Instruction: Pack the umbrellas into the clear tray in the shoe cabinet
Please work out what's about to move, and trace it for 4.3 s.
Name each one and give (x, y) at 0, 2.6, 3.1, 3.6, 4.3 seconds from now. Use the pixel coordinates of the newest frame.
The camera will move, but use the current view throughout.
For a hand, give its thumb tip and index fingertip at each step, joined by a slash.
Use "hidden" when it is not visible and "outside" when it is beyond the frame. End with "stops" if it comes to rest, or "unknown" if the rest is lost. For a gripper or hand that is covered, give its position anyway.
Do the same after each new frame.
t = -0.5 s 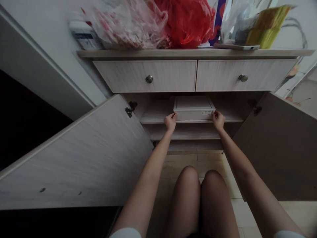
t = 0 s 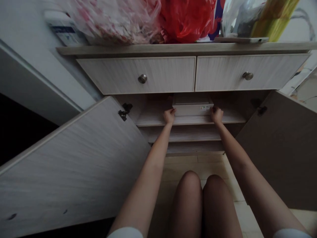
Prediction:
left cabinet door: (79, 172) (79, 172) (95, 167) (151, 144) (161, 133)
right cabinet door: (285, 152) (285, 152) (276, 152) (267, 152) (236, 134)

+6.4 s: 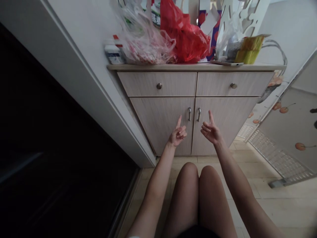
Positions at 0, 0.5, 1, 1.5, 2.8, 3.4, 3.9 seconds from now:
left cabinet door: (165, 124) (165, 124) (165, 124) (166, 126) (116, 149) (107, 151) (107, 151)
right cabinet door: (223, 124) (223, 124) (223, 124) (223, 126) hidden (263, 140) (263, 140)
left hand: (183, 126)/(181, 117) (185, 126)/(184, 118) (189, 122)/(190, 119) (190, 120)/(191, 120) (91, 177)/(97, 176) (159, 140)/(154, 131) (189, 108)/(188, 103)
right hand: (206, 125)/(208, 111) (207, 131)/(205, 114) (203, 121)/(200, 118) (199, 118)/(198, 120) unknown

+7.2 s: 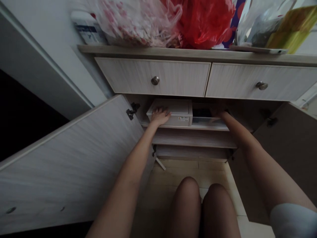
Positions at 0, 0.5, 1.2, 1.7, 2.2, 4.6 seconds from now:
left cabinet door: (82, 169) (82, 169) (82, 169) (82, 169) (82, 169) (121, 165)
right cabinet door: (287, 155) (287, 155) (287, 155) (287, 155) (287, 155) (299, 179)
clear plastic tray: (208, 118) (207, 117) (220, 117) (220, 117) (213, 115) (210, 120)
black folded umbrella: (203, 112) (203, 112) (212, 110) (220, 108) hidden (255, 125)
left hand: (170, 113)/(168, 108) (170, 112)/(167, 109) (170, 112)/(167, 108) (176, 111)/(174, 106) (198, 119)/(199, 120) (75, 216)/(74, 206)
right hand: (207, 106)/(210, 106) (205, 115)/(206, 109) (225, 105)/(230, 97) (228, 110)/(229, 96) unknown

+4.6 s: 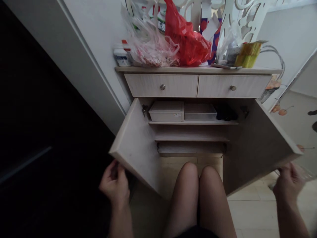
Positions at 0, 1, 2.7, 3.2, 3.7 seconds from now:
left cabinet door: (139, 145) (169, 126) (167, 124) stops
right cabinet door: (258, 145) (224, 127) stops
left hand: (120, 162)/(117, 161) (191, 118)/(190, 117) (188, 111)/(186, 122) (182, 114)/(183, 126) unknown
right hand: (277, 163)/(272, 152) (202, 115)/(202, 114) (209, 111)/(207, 120) unknown

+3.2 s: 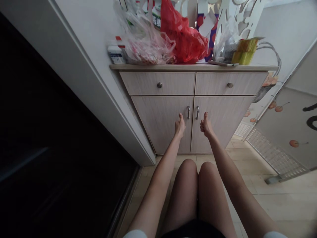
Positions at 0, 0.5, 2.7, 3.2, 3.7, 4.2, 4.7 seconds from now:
left cabinet door: (165, 123) (165, 123) (121, 146) (115, 145) (113, 143) stops
right cabinet door: (221, 122) (221, 122) hidden hidden (269, 140) stops

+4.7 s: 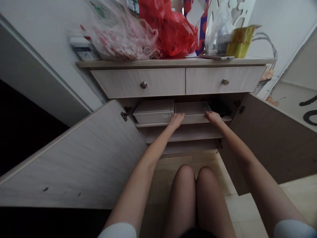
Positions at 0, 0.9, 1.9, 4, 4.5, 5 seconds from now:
clear plastic tray: (192, 112) (196, 163) (196, 165) hidden (196, 163) (196, 162)
navy folded umbrella: (215, 106) (215, 106) (209, 107) (191, 155) (193, 154) (193, 152)
left hand: (183, 118)/(183, 118) (181, 181)/(182, 180) (174, 171)/(175, 160) unknown
right hand: (205, 116)/(206, 116) (215, 176)/(216, 178) (210, 113)/(213, 109) (209, 155)/(203, 151) (208, 139)/(205, 135) (216, 114)/(220, 110)

